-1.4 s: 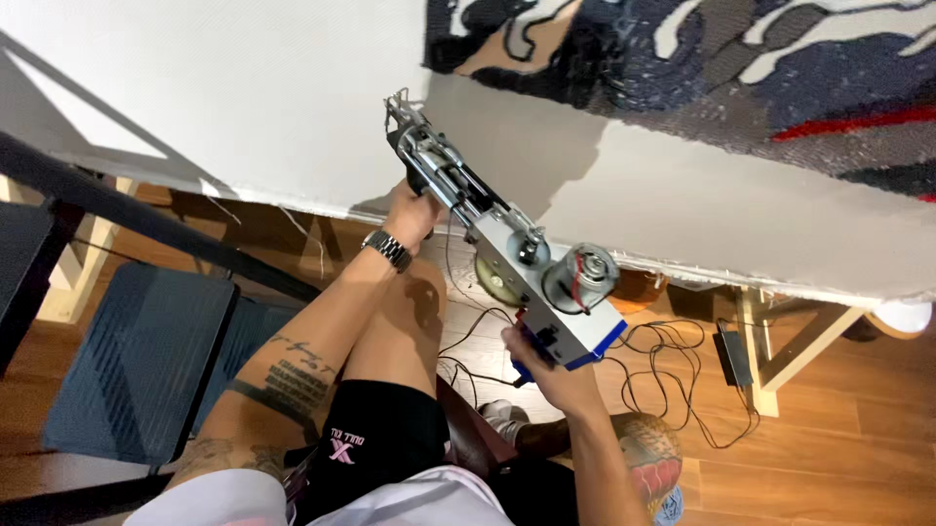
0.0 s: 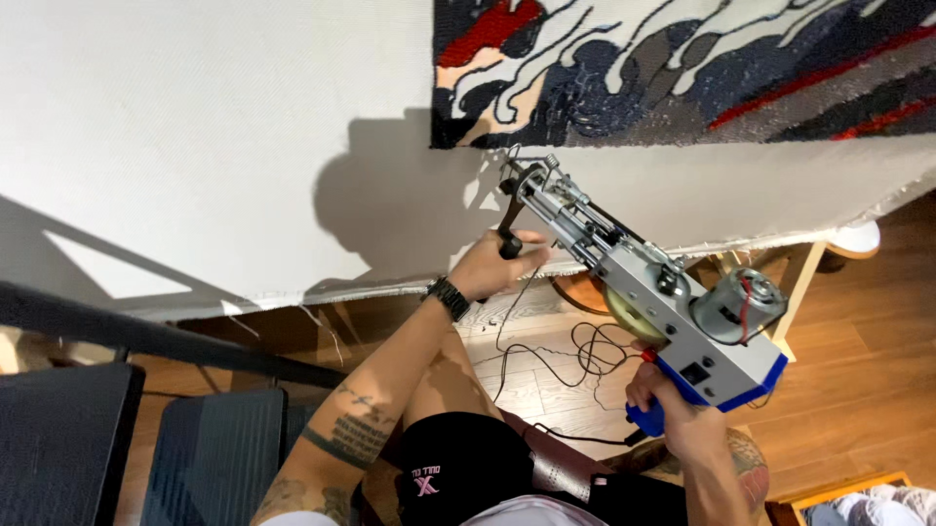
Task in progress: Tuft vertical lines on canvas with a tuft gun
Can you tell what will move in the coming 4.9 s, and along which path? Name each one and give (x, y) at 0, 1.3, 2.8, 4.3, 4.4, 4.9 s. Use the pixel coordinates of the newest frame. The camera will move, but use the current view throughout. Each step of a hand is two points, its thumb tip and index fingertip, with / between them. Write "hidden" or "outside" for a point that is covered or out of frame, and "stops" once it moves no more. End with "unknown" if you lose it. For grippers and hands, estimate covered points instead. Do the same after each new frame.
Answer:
silver and blue tufting gun: (651, 292) (647, 263) (595, 227) (612, 194) (614, 192) (656, 219)
left hand: (548, 251)/(547, 241) (528, 200)/(503, 222) (496, 154)/(476, 177) (497, 126)/(480, 145) (499, 119)/(483, 141) (567, 191)/(578, 168)
right hand: (643, 365)/(635, 354) (623, 323)/(617, 311) (568, 296)/(564, 319) (593, 277)/(583, 276) (589, 275)/(583, 278) (634, 310)/(629, 291)

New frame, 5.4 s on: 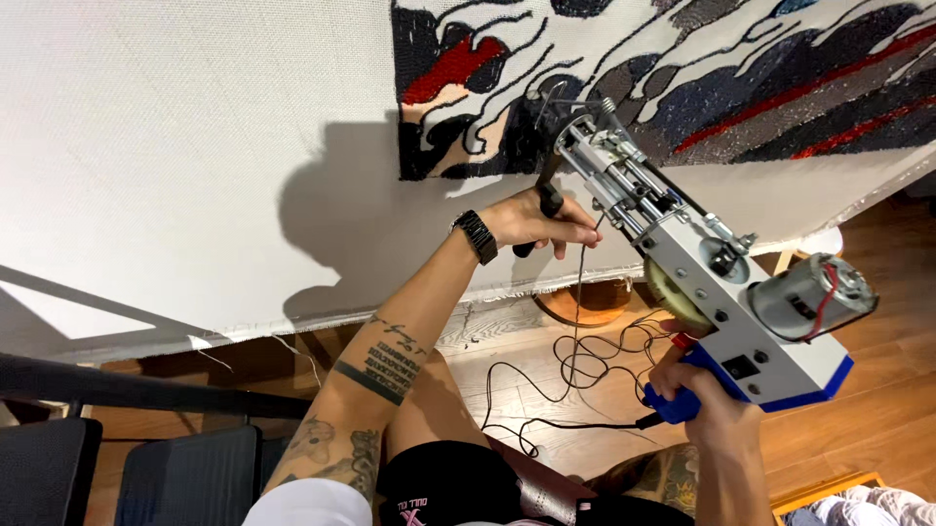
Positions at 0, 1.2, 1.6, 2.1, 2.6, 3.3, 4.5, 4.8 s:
silver and blue tufting gun: (695, 270) (643, 271) (634, 265) (609, 254) (559, 247) (570, 239) (585, 229) (588, 227)
black yarn strand: (581, 278) (546, 289) (540, 286) (539, 277) hidden hidden hidden hidden
left hand: (589, 236)/(597, 241) (555, 267)/(561, 249) (549, 266)/(555, 252) (545, 240)/(540, 231) (508, 198)/(474, 204) (480, 182)/(463, 203) (482, 171)/(469, 193) (482, 169)/(470, 188)
right hand: (675, 366)/(660, 329) (639, 360)/(630, 329) (630, 353)/(619, 324) (593, 331)/(592, 341) (561, 330)/(566, 324) (553, 325)/(548, 337) (565, 318)/(558, 301) (569, 310)/(564, 317)

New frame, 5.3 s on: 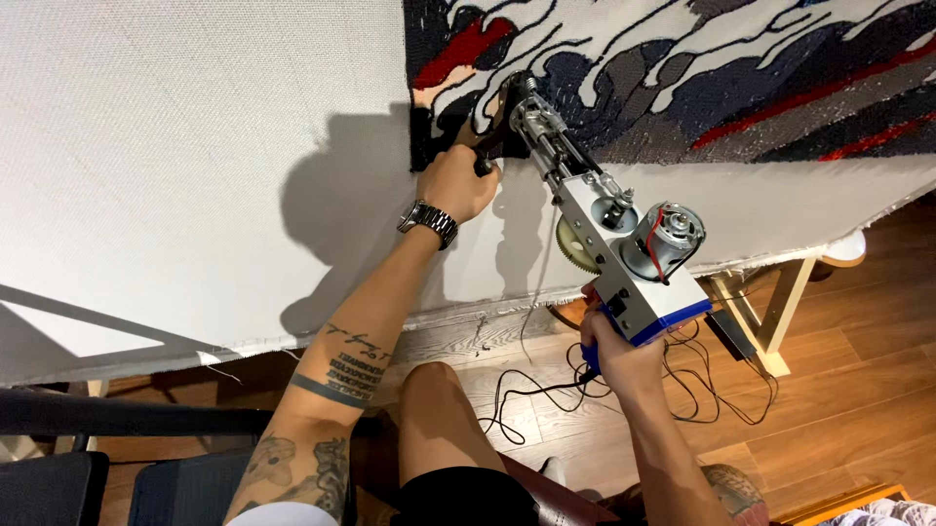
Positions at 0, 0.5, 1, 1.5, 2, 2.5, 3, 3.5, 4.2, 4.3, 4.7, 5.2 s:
silver and blue tufting gun: (605, 228) (604, 228) (608, 226) (616, 220) (622, 230) (669, 260) (672, 271) (656, 267) (653, 270) stops
black yarn strand: (538, 278) (538, 278) (538, 278) (538, 278) (538, 278) (538, 278) (538, 278) (538, 278) (569, 291) (568, 292) (564, 294) (561, 295)
left hand: (488, 173)/(477, 191) (484, 172)/(476, 190) (484, 170)/(476, 191) (492, 153)/(474, 179) (516, 173)/(497, 153) (503, 141)/(500, 95) (500, 112)/(488, 113) (573, 247)/(558, 217) (577, 241)/(575, 235) (576, 244)/(576, 237) (573, 249)/(576, 244) (568, 256)/(572, 250)
right hand: (585, 324)/(581, 332) (584, 318)/(575, 319) (587, 321)/(582, 347) (591, 322)/(579, 296) (593, 316)/(591, 338) (649, 351)/(646, 364) (659, 367)/(652, 371) (652, 365)/(640, 341) (648, 366)/(635, 338) (646, 368)/(637, 354) (647, 367)/(634, 340) (645, 369)/(635, 345)

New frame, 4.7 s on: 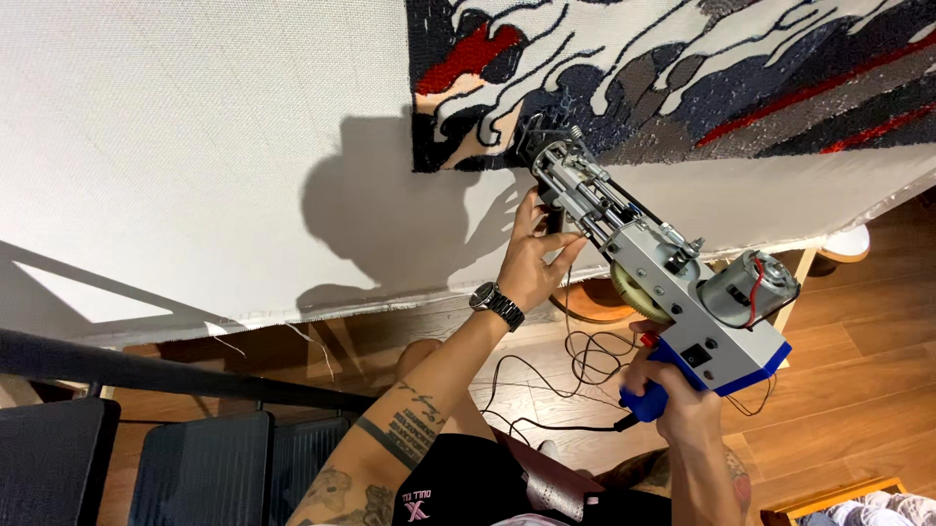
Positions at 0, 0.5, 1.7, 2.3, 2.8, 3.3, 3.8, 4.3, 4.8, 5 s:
silver and blue tufting gun: (655, 267) (652, 270) (635, 269) (626, 264) (567, 251) (580, 244) (580, 245) (559, 247) (568, 245) (569, 245)
left hand: (578, 244)/(581, 238) (572, 250)/(577, 244) (564, 263)/(553, 273) (560, 263)/(551, 272) (508, 222)/(495, 233) (494, 209)/(468, 233) (478, 193)/(446, 182) (470, 183)/(438, 196) stops
right hand: (646, 361)/(634, 335) (645, 364)/(636, 340) (628, 367)/(628, 369) (624, 362)/(616, 350) (562, 344)/(574, 322) (553, 323)/(548, 306) (551, 324)/(543, 310) (545, 328)/(538, 312) (552, 327)/(548, 343) (551, 325)/(551, 343)

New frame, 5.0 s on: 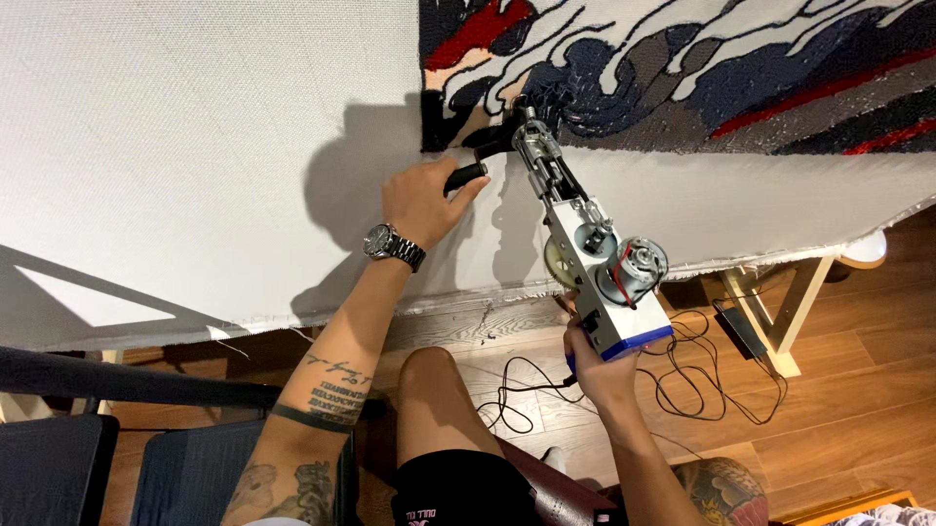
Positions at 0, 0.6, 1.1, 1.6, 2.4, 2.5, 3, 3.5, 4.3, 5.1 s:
silver and blue tufting gun: (585, 245) (594, 242) (595, 237) (602, 227) (620, 213) (621, 212) (648, 239) (687, 271) (734, 280) (705, 283)
black yarn strand: hidden hidden hidden hidden hidden hidden hidden (598, 247) (652, 287) (598, 294)
left hand: (486, 177)/(452, 188) (488, 180)/(455, 191) (488, 169)/(453, 185) (493, 157)/(460, 169) (498, 141)/(464, 155) (497, 142)/(461, 158) (539, 222)/(522, 185) (604, 217)/(598, 226) (642, 225)/(632, 218) (602, 261)/(601, 254)
right hand: (564, 328)/(564, 347) (562, 325)/(566, 350) (563, 327)/(566, 350) (574, 319)/(576, 336) (594, 312)/(588, 297) (589, 313)/(586, 293) (612, 330)/(613, 359) (668, 382)/(660, 353) (698, 389)/(689, 351) (689, 398)/(674, 356)

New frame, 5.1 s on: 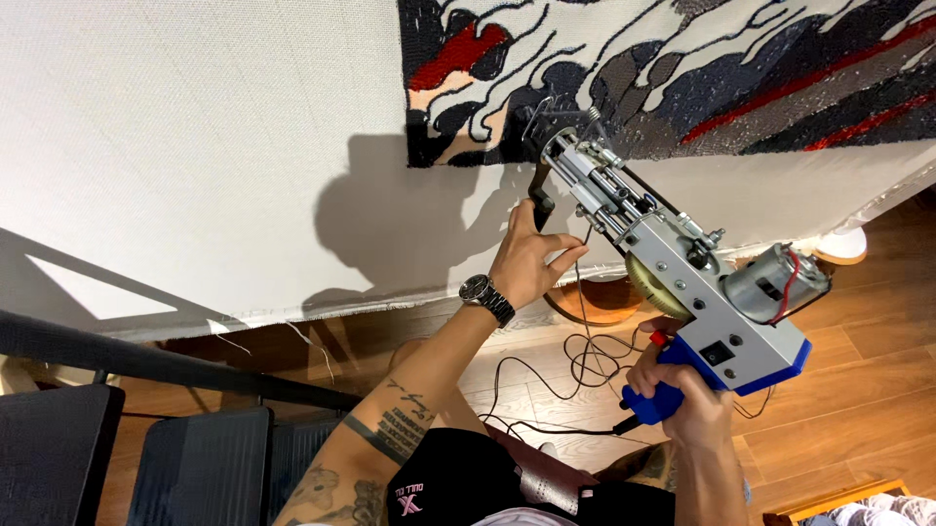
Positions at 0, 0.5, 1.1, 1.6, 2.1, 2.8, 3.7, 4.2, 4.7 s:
silver and blue tufting gun: (673, 266) (655, 264) (627, 265) (622, 263) (604, 256) (544, 238) (562, 239) (562, 250) (568, 246)
black yarn strand: (579, 281) (561, 288) (565, 282) (565, 282) (565, 282) hidden hidden hidden hidden
left hand: (581, 251)/(581, 245) (562, 262)/(563, 257) (560, 272)/(551, 241) (557, 270)/(549, 242) (549, 263)/(540, 240) (509, 219)/(498, 209) (510, 224)/(496, 192) (463, 204)/(489, 207) (457, 200)/(476, 211)
right hand: (659, 368)/(645, 332) (645, 362)/(636, 329) (622, 359)/(608, 325) (617, 352)/(605, 318) (591, 339)/(590, 357) (536, 327)/(554, 305) (537, 323)/(540, 340) (542, 321)/(543, 335) (549, 328)/(548, 304)

